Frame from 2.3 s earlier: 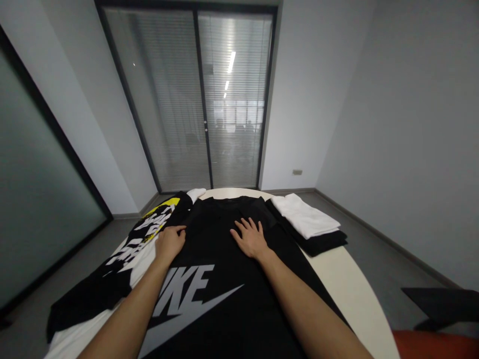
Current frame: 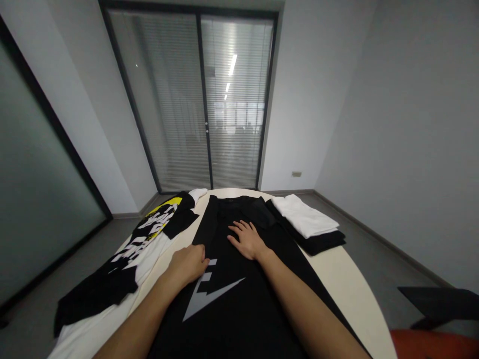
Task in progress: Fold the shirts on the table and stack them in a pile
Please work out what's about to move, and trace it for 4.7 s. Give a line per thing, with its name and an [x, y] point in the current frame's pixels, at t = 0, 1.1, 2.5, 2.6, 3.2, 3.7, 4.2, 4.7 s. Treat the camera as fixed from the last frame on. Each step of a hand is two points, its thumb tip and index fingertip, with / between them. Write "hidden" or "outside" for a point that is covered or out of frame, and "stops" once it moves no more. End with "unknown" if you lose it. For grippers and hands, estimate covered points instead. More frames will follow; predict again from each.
left hand: [205, 258]/[201, 260] [197, 275]/[192, 277] [217, 278]/[222, 277] [216, 280]/[222, 277] [218, 288]/[224, 276] [219, 287]/[221, 287] [221, 306]/[226, 298] [226, 306]/[228, 303]
right hand: [228, 236]/[228, 227] [229, 234]/[227, 230] [230, 235]/[228, 230] [230, 235]/[227, 231] [229, 237]/[225, 229] [224, 228]/[217, 225] [225, 228]/[218, 223] [219, 227]/[220, 222]

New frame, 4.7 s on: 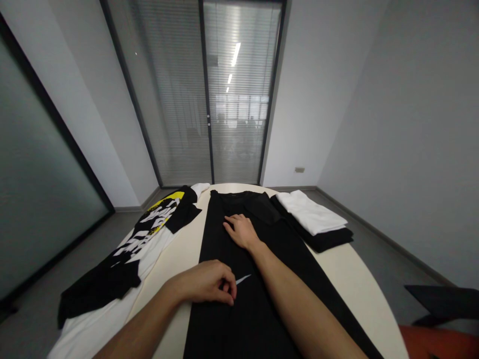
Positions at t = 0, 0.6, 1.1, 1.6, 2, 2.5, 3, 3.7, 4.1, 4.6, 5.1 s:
left hand: [234, 307]/[236, 304] [230, 283]/[230, 273] [210, 252]/[213, 237] [220, 260]/[223, 239] [221, 268]/[223, 248] [225, 267]/[222, 239] unknown
right hand: [224, 223]/[224, 219] [224, 226]/[226, 216] [219, 227]/[221, 217] [246, 212]/[248, 208] [267, 217]/[269, 215] [268, 221]/[267, 211] [268, 225]/[267, 212] [256, 221]/[250, 211] [253, 226]/[244, 218] [259, 231]/[262, 220] [260, 227]/[261, 226]

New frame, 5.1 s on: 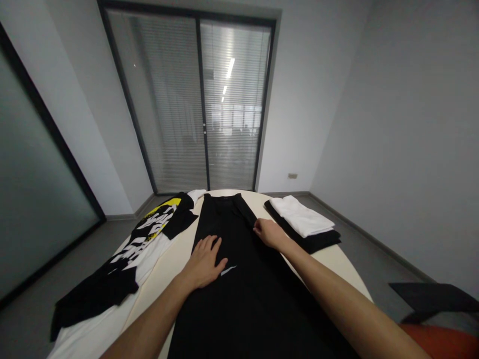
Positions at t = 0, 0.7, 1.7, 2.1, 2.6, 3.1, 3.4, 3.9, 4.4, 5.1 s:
right hand: [255, 230]/[256, 229] [253, 239]/[256, 245] [251, 260]/[242, 257] [248, 265]/[241, 264] [252, 266]/[243, 262] [251, 256]/[242, 243] [247, 231]/[243, 231] [249, 230]/[241, 230] [242, 234]/[241, 223] [239, 234]/[240, 222]

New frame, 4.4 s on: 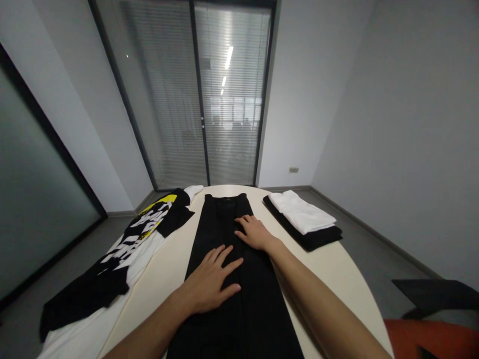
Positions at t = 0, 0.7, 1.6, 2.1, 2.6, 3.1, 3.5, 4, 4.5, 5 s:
black Nike T-shirt: [232, 272] [235, 272] [236, 271] [236, 270] [233, 261] [234, 259] [234, 259] [234, 261] [236, 267] [235, 268]
left hand: [237, 287]/[243, 260] [217, 278]/[231, 279] [230, 290]/[235, 286] [228, 285]/[238, 259] [230, 270]/[238, 263] [244, 289]/[248, 290] [242, 289]/[245, 291] [235, 296]/[241, 297] [242, 312]/[250, 311] [243, 318]/[249, 318]
right hand: [236, 232]/[236, 220] [233, 232]/[235, 219] [233, 235]/[229, 227] [240, 231]/[231, 228] [239, 232]/[233, 224] [239, 230]/[233, 228] [237, 227]/[235, 230] [234, 235]/[230, 226] [240, 228]/[232, 225] [238, 221]/[236, 223]

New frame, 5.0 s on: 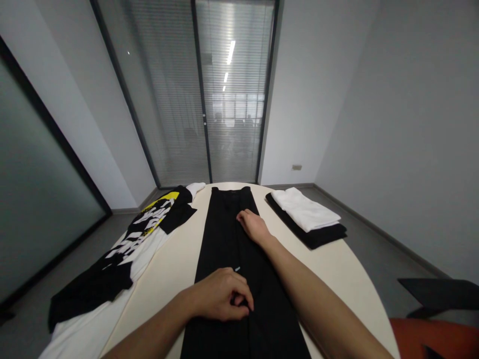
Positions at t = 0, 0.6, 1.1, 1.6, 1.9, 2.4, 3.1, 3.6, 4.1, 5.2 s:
black Nike T-shirt: [237, 265] [237, 269] [236, 256] [237, 254] [235, 244] [235, 240] [234, 230] stops
left hand: [245, 315]/[251, 315] [246, 337]/[249, 325] [227, 269]/[234, 267] [221, 270]/[227, 254] [220, 254]/[222, 242] [219, 263]/[219, 262] [224, 265]/[227, 252] [217, 292]/[232, 273] [219, 302]/[227, 280] [220, 271]/[228, 272]
right hand: [240, 218]/[238, 220] [234, 236]/[237, 221] [243, 234]/[240, 228] [247, 270]/[239, 263] [245, 266]/[237, 250] [248, 338]/[243, 313] [243, 285]/[238, 280] [251, 281]/[246, 278] [253, 301]/[246, 282] [246, 288]/[239, 268]

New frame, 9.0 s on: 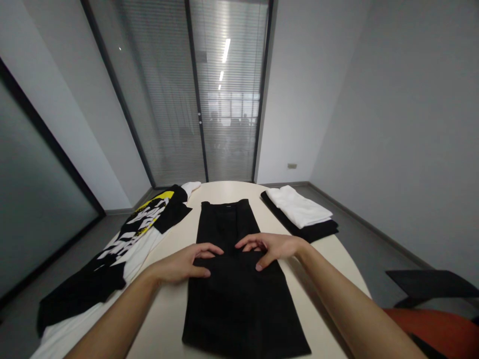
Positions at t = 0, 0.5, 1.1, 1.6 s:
left hand: [211, 277]/[223, 255] [210, 241]/[207, 226] [206, 277]/[211, 265] [209, 246]/[210, 240]
right hand: [261, 274]/[236, 249] [247, 237]/[243, 225] [264, 271]/[260, 261] [257, 244]/[257, 239]

